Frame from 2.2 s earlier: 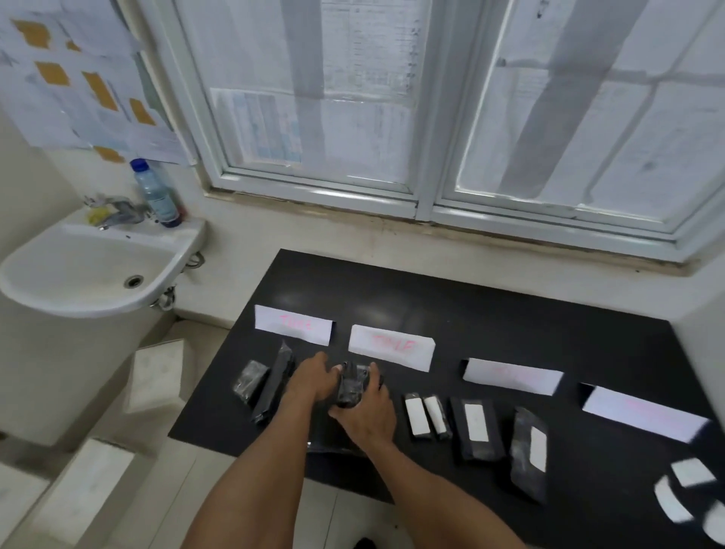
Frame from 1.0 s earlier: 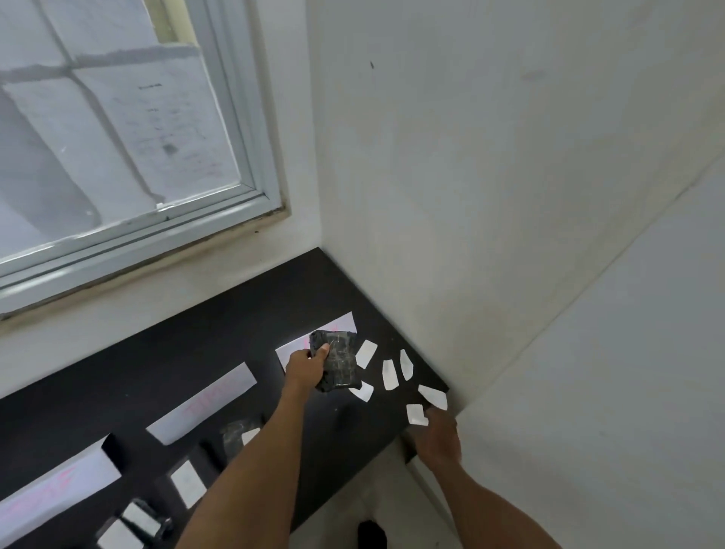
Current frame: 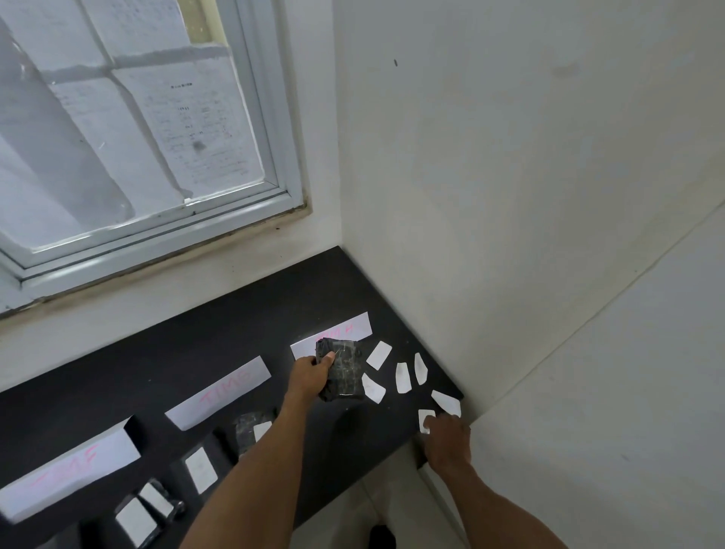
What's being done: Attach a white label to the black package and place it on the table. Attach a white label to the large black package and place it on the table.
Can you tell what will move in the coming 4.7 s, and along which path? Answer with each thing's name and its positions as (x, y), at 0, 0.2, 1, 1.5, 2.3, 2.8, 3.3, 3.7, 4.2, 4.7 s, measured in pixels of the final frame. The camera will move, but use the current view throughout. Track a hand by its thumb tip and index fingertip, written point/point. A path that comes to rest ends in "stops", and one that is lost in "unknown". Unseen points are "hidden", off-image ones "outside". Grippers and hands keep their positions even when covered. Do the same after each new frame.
crinkled black package: (341, 368) (344, 367) (322, 369) (280, 363) (110, 419) outside outside (51, 503) (107, 528) (106, 526)
white label: (426, 420) (426, 421) (329, 357) (283, 354) (108, 406) outside outside (54, 488) (113, 512) (110, 515)
left hand: (332, 353)/(330, 372) (334, 352)/(333, 368) (314, 359)/(313, 368) (265, 356)/(267, 360) (93, 412)/(110, 414) outside outside outside/(10, 519) outside outside
right hand: (434, 430)/(428, 424) (439, 433)/(431, 430) (332, 383)/(330, 389) (275, 415)/(285, 375) (95, 436)/(98, 395) outside outside (62, 502)/(52, 491) (121, 518)/(124, 505) outside

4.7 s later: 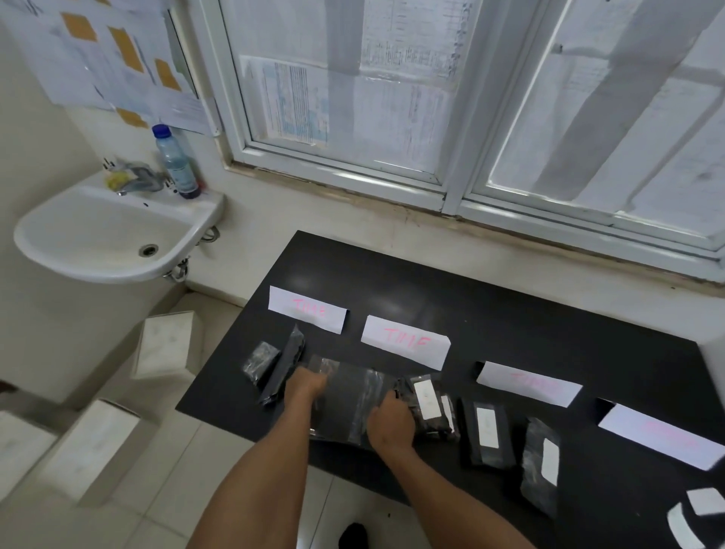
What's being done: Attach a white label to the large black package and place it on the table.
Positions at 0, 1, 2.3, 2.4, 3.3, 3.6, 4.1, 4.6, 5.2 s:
large taped black package: (346, 402) (380, 365) (631, 455) (621, 458) (629, 422) (617, 406) (546, 368) (482, 336) (443, 336)
white label: (683, 527) (683, 527) (683, 527) (682, 528) (662, 410) (636, 393) (560, 343) (487, 306) (443, 307)
left hand: (325, 369)/(311, 377) (367, 318)/(346, 331) (681, 450)/(656, 434) (670, 447)/(647, 435) (667, 416)/(660, 426) (677, 399)/(641, 392) (570, 340)/(554, 334) (496, 306)/(481, 304) (442, 328)/(429, 292)
right hand: (380, 405)/(384, 401) (436, 364)/(429, 381) outside outside (707, 433)/(723, 441) (672, 408)/(683, 417) (576, 345)/(653, 323) (510, 295)/(564, 289) (449, 351)/(499, 296)

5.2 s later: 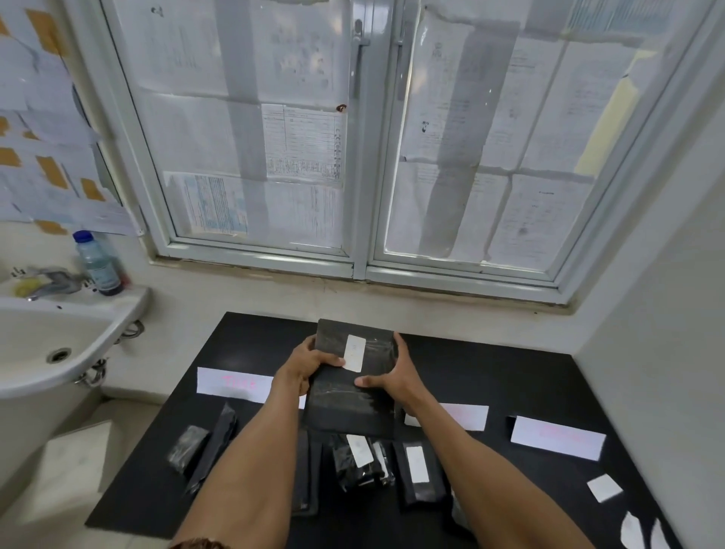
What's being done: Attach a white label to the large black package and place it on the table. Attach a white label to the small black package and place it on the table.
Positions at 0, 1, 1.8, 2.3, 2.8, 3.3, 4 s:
large taped black package: (353, 377) (319, 420) (362, 451) (362, 451) (361, 450) (359, 440) (359, 440)
small black package: (188, 448) (188, 448) (184, 441) (194, 438) (197, 440) (231, 397) (469, 411)
white label: (353, 353) (316, 397) (357, 426) stops
left hand: (346, 368)/(336, 340) (227, 407)/(225, 405) (208, 445)/(201, 438) (206, 449)/(178, 433) (205, 449)/(174, 437) (238, 405)/(223, 409) (465, 422)/(455, 406)
right hand: (354, 386)/(392, 335) (342, 420)/(338, 407) (381, 436)/(385, 436) (379, 427)/(391, 432) (367, 414)/(386, 410) (318, 402)/(337, 391) (478, 415)/(482, 415)

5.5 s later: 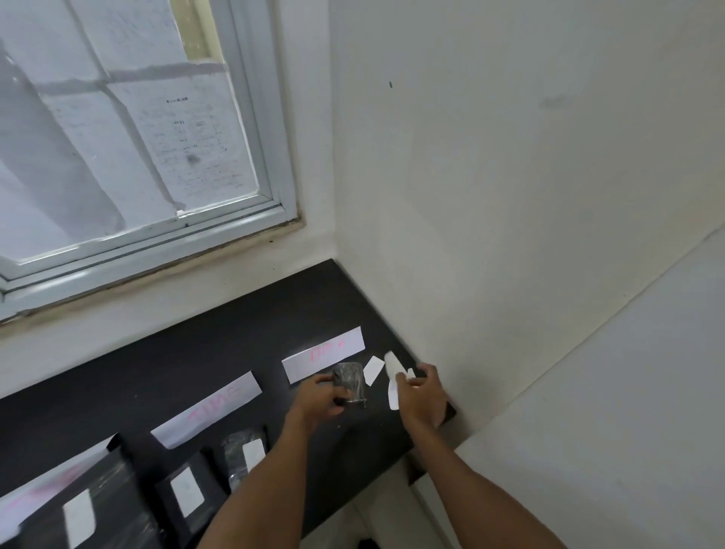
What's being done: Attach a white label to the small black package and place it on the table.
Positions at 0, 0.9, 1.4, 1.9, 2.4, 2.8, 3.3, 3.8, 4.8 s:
small black package: (349, 383) (261, 386) (246, 394) (248, 392) (242, 389) (250, 394) (240, 398) (213, 423) (198, 479)
white label: (394, 367) (231, 415) (219, 422) (227, 408) (224, 404) (235, 407) (227, 404) (206, 423) (198, 475)
left hand: (349, 399)/(342, 383) (248, 421)/(242, 391) (233, 428)/(223, 388) (235, 415)/(220, 384) (215, 378)/(221, 384) (223, 382)/(233, 382) (220, 384)/(223, 397) (154, 426)/(164, 443) outside
right hand: (401, 374)/(415, 367) (259, 402)/(277, 391) (242, 410)/(263, 399) (234, 403)/(275, 386) (232, 425)/(252, 403) (235, 386)/(256, 389) (223, 413)/(240, 393) (198, 456)/(215, 424) outside

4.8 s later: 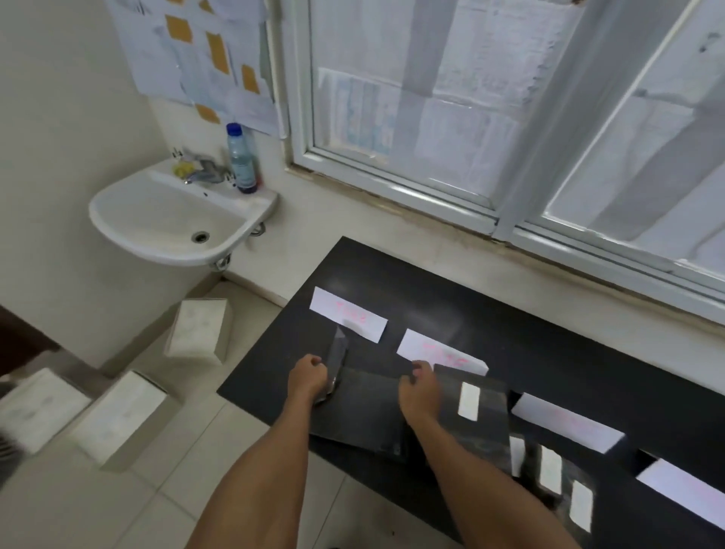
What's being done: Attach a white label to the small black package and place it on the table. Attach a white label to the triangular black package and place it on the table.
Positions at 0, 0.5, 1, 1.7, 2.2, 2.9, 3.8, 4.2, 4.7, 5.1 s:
long triangular black package: (333, 364) (328, 362) (395, 338) outside outside outside outside outside outside outside
left hand: (317, 370)/(320, 361) (318, 356)/(319, 369) (383, 355)/(385, 345) (705, 526)/(705, 510) outside outside outside outside outside outside
right hand: (407, 382)/(411, 370) (325, 374)/(327, 380) (391, 358)/(387, 362) outside outside outside outside outside outside outside

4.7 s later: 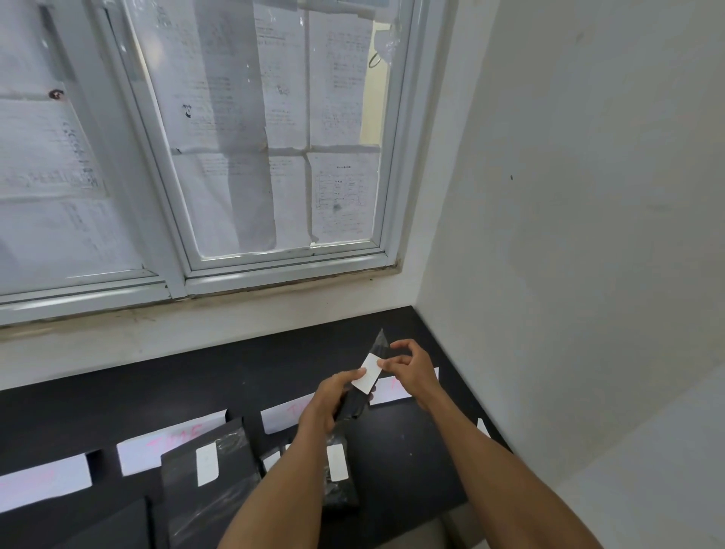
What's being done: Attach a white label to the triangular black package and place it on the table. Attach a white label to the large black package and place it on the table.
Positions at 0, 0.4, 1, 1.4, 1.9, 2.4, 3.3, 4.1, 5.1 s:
long triangular black package: (366, 376) (371, 374) (369, 370) (375, 378) (366, 368) (351, 367) (191, 481) stops
large flat black package: (105, 527) (105, 527) (105, 527) (105, 527) (105, 527) (105, 527) outside outside (342, 380)
white label: (368, 372) (373, 372) (372, 367) (380, 379) (368, 362) (352, 361) (191, 475) stops
left hand: (366, 373)/(366, 383) (370, 392)/(370, 379) (363, 362)/(371, 376) (364, 381)/(373, 377) (348, 375)/(364, 363) (344, 378)/(347, 364) outside outside (310, 394)/(307, 385)
right hand: (379, 364)/(390, 350) (379, 362)/(397, 351) (382, 352)/(389, 353) (378, 358)/(387, 358) (385, 351)/(386, 348) (368, 352)/(365, 357) (185, 475)/(198, 455) (82, 547)/(113, 529) (381, 371)/(378, 383)

